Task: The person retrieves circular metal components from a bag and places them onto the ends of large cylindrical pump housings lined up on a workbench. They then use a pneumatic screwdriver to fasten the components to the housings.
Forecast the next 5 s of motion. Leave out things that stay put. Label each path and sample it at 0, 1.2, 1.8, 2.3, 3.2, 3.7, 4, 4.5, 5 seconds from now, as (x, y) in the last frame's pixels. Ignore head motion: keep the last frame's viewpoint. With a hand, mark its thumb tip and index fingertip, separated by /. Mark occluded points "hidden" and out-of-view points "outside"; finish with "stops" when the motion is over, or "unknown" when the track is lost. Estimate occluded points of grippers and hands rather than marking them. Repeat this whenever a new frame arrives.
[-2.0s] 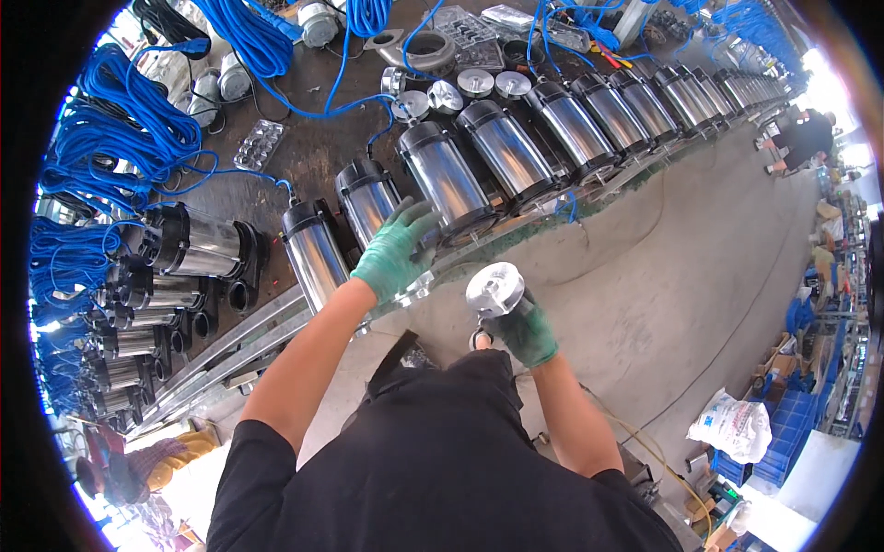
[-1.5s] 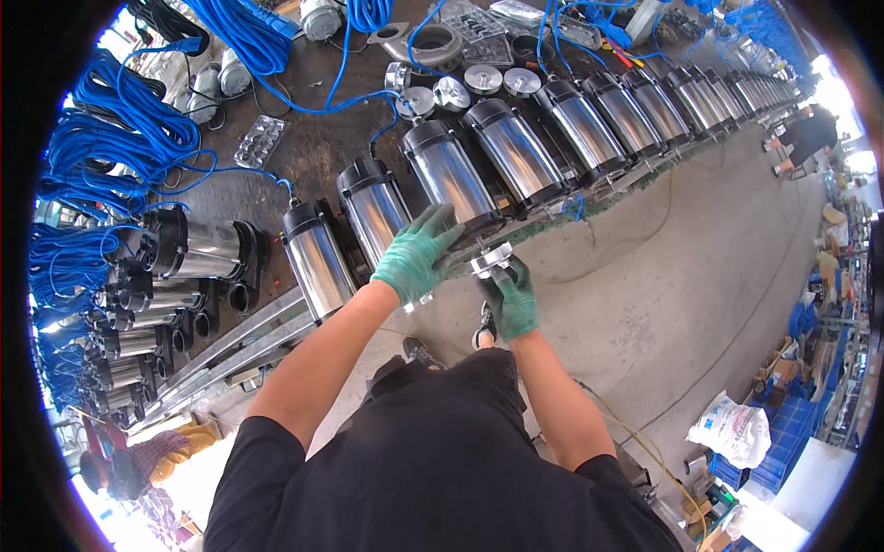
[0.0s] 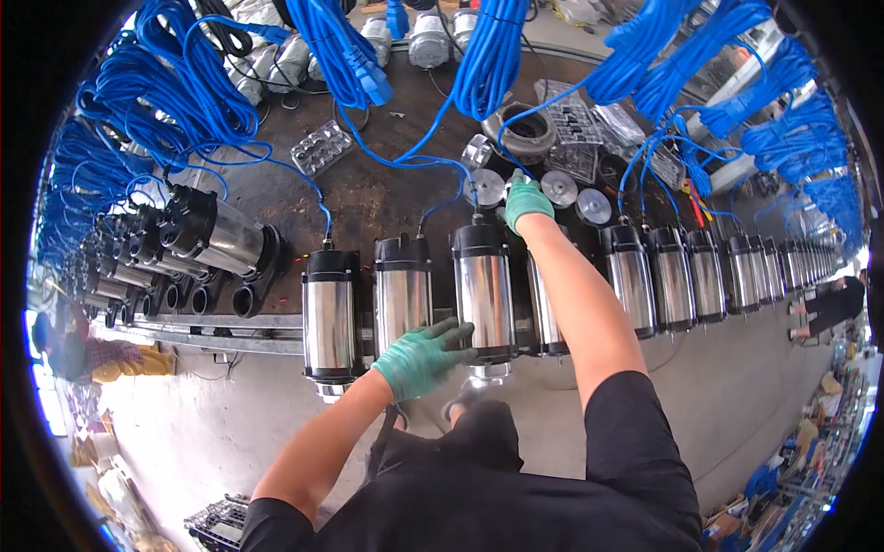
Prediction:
round aluminium impeller: (519, 185) (527, 457) (573, 386) (558, 374) (558, 359) stops
round aluminium impeller: (483, 188) (483, 188) (483, 188) (483, 188) (483, 188) (483, 188) (475, 190) (529, 198) (636, 387)
left hand: (446, 369)/(474, 350) (486, 449)/(499, 447) (510, 353)/(540, 322) (513, 348)/(543, 330) (520, 358)/(543, 332) (500, 220)/(503, 200) (473, 205)/(490, 170) (521, 226)/(552, 178) (609, 385)/(680, 382)
right hand: (514, 199)/(519, 171) (481, 454)/(518, 411) (564, 391)/(576, 377) (545, 379)/(561, 371) (558, 361)/(561, 358) (569, 380)/(568, 370) (604, 421)/(605, 414) (609, 393)/(605, 385) (672, 392)/(628, 354)

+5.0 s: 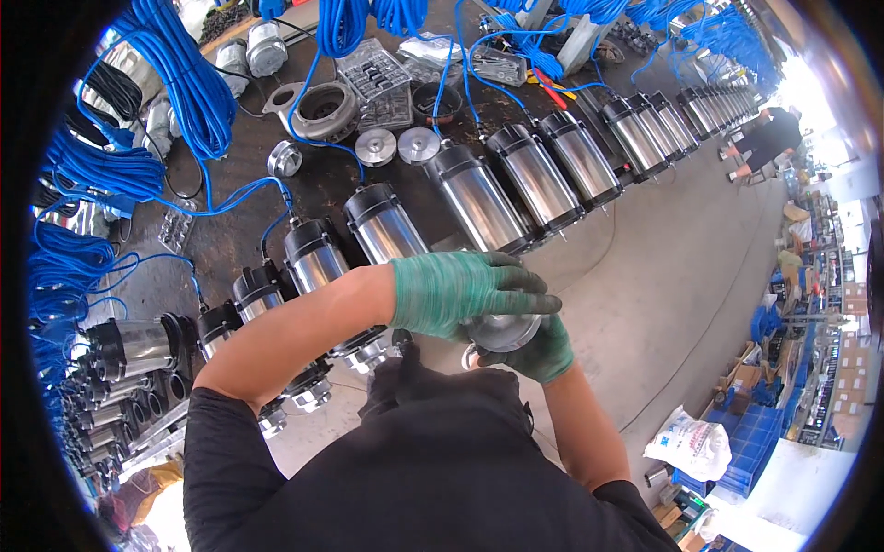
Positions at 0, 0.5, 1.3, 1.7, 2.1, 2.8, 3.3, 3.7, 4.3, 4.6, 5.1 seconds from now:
round aluminium impeller: (503, 324) (546, 303) (515, 275) stops
round aluminium impeller: (285, 159) (285, 159) (285, 159) (285, 159) (285, 159) (331, 168) (566, 243) (585, 266) (571, 242) (571, 239) (562, 240)
left hand: (471, 332)/(553, 303) (477, 290)/(500, 237) (485, 275)/(491, 257) (483, 267)/(492, 261) (346, 155)/(337, 149) (307, 163)/(306, 156) (539, 281)/(531, 254) (557, 285)/(568, 253) (538, 241)/(549, 223) (546, 242)/(549, 224) (449, 175)/(445, 148)
right hand: (553, 315)/(493, 286) (566, 326)/(542, 284) (505, 297)/(523, 277) (510, 282)/(520, 275) (516, 287)/(527, 273) (558, 255)/(556, 243) (567, 269)/(570, 233) (579, 283)/(586, 264) (553, 259)/(567, 247) (555, 252)/(560, 245) (555, 260)/(561, 244)

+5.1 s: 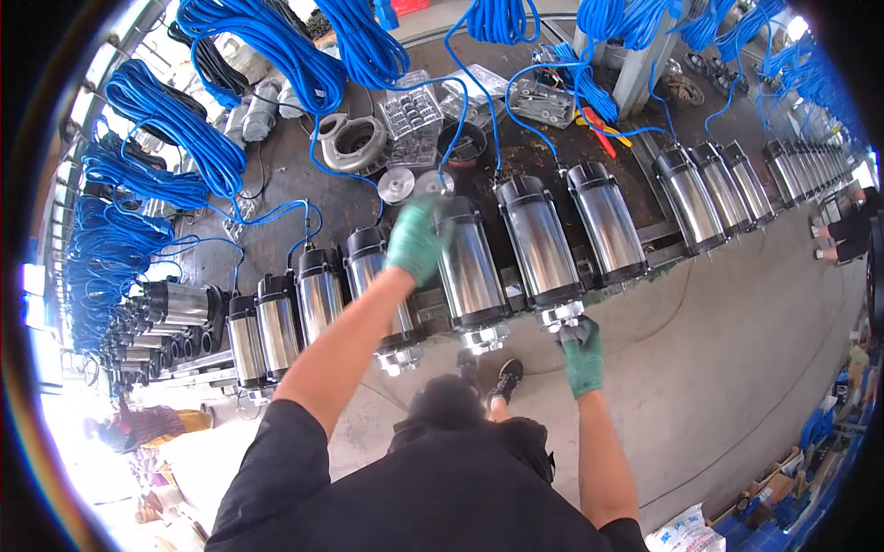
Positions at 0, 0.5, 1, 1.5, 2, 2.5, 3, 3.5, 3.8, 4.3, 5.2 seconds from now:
round aluminium impeller: (396, 185) (400, 181) (520, 313) (634, 325) (632, 301) stops
round aluminium impeller: (434, 186) (434, 186) (434, 186) (434, 186) (434, 186) (434, 186) (434, 186) (449, 193) (406, 153) (723, 303) (718, 261)
left hand: (450, 228)/(449, 199) (407, 202)/(392, 160) (491, 365)/(537, 259) (592, 302)/(616, 257) (591, 291)/(616, 268) (594, 294)/(619, 268) (527, 205)/(533, 190) (438, 188)/(431, 187) (390, 156)/(387, 155) (702, 296)/(689, 286) (682, 259)/(707, 229)
right hand: (563, 333)/(576, 317) (610, 375)/(619, 359) (557, 338)/(551, 290) (631, 335)/(641, 323) (621, 313)/(634, 307) (623, 303)/(630, 299) (624, 310)/(637, 300) (664, 368)/(674, 357) (657, 350)/(656, 338) (726, 312)/(707, 288) (704, 267)/(698, 266)

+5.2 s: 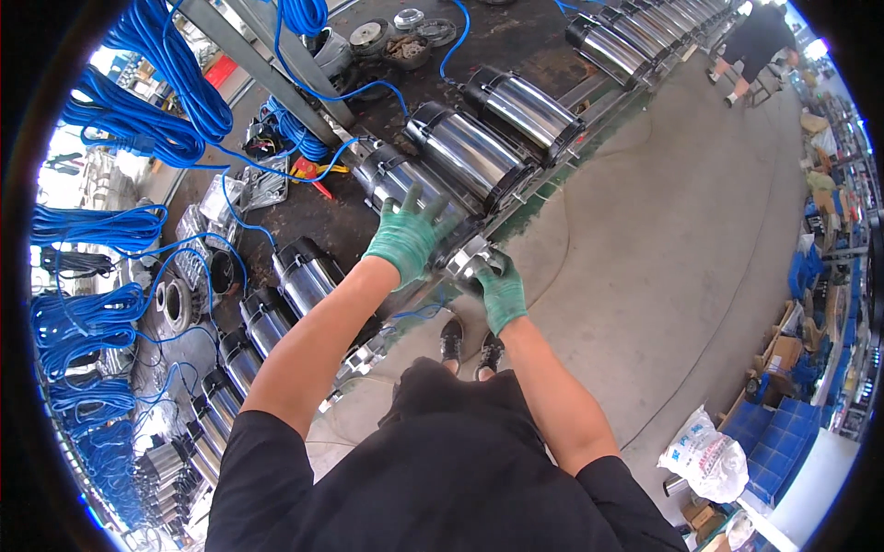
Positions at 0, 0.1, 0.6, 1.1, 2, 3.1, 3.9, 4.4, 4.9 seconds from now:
round aluminium impeller: hidden hidden hidden hidden hidden hidden hidden (774, 427) (785, 372)
left hand: (430, 274)/(457, 214) (433, 274)/(460, 215) (417, 273)/(448, 212) (576, 308)/(584, 291) (709, 350)/(705, 344) (702, 439)/(693, 432) (708, 451)/(703, 441) (771, 440)/(770, 417) (767, 421)/(759, 414)
right hand: (476, 259)/(478, 253) (485, 253)/(476, 259) (478, 277)/(481, 257) (590, 445)/(589, 446) (694, 499)/(694, 498) (691, 473)/(689, 474) (732, 483)/(725, 481) (774, 434)/(776, 418) (789, 374)/(765, 373)

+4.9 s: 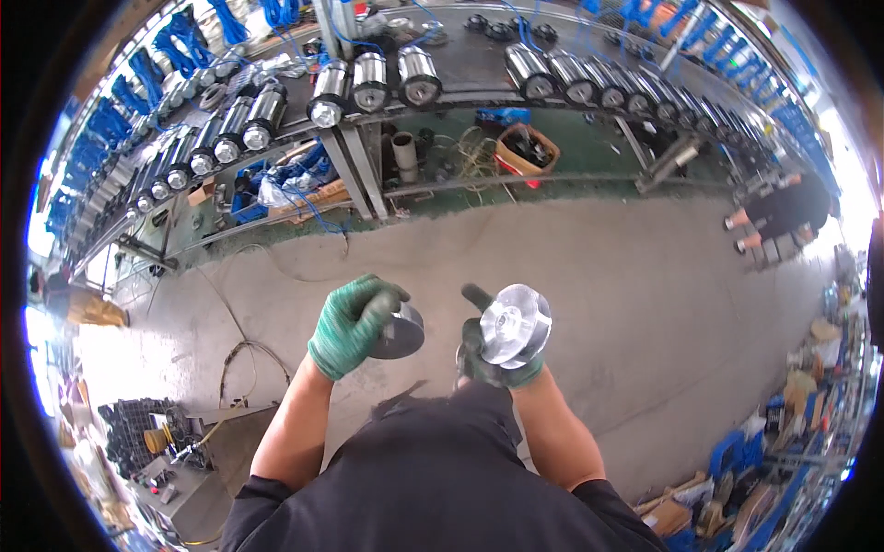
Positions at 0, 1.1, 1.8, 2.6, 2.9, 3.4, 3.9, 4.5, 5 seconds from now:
round aluminium impeller: (514, 326) (320, 125) (365, 107) (378, 120) (378, 117) (380, 121) (377, 113) (373, 103) (373, 103)
round aluminium impeller: (395, 331) (285, 138) (318, 109) (337, 117) (332, 116) (335, 111) (341, 88) (432, 117) (434, 116)
left hand: (395, 300)/(401, 302) (297, 149)/(303, 127) (322, 110)/(325, 96) (352, 100)/(371, 92) (351, 98)/(371, 93) (356, 91)/(369, 90) (360, 61)/(373, 69) (364, 103)/(376, 89) (364, 104)/(379, 91)
right hand: (512, 320)/(465, 288) (331, 126)/(344, 136) (372, 111)/(381, 109) (377, 126)/(392, 125) (374, 119)/(391, 122) (382, 122)/(390, 127) (354, 80)/(353, 88) (421, 125)/(442, 112) (422, 120)/(443, 116)

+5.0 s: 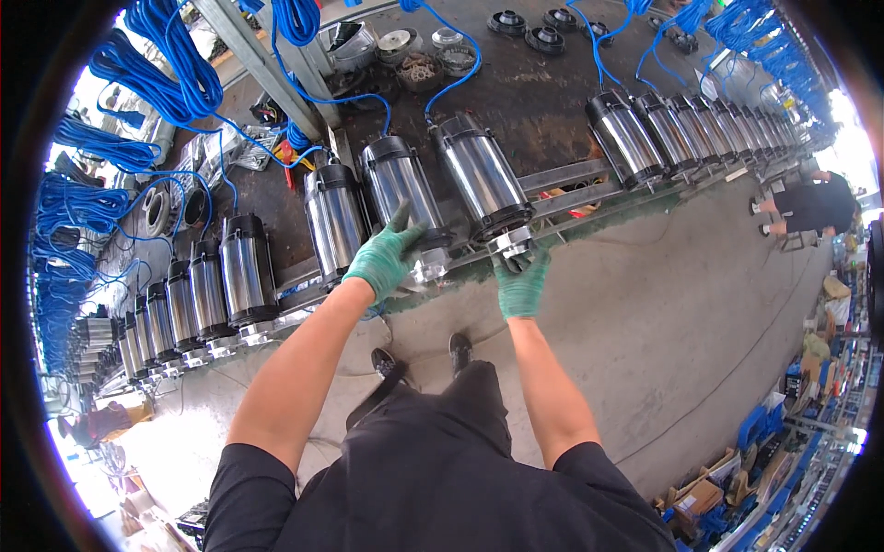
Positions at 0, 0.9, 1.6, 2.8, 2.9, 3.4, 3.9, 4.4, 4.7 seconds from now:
round aluminium impeller: (511, 241) (509, 235) (535, 221) hidden hidden hidden hidden hidden hidden
left hand: (408, 254)/(424, 224) (408, 257)/(423, 226) (355, 352)/(336, 315) (411, 511)/(417, 505) (399, 507)/(406, 501) (390, 487)/(397, 479) (403, 500)/(406, 496) (425, 526)/(429, 520) outside
right hand: (497, 255)/(523, 240) (494, 248)/(523, 232) (545, 225)/(565, 210) outside outside (319, 551)/outside outside outside outside

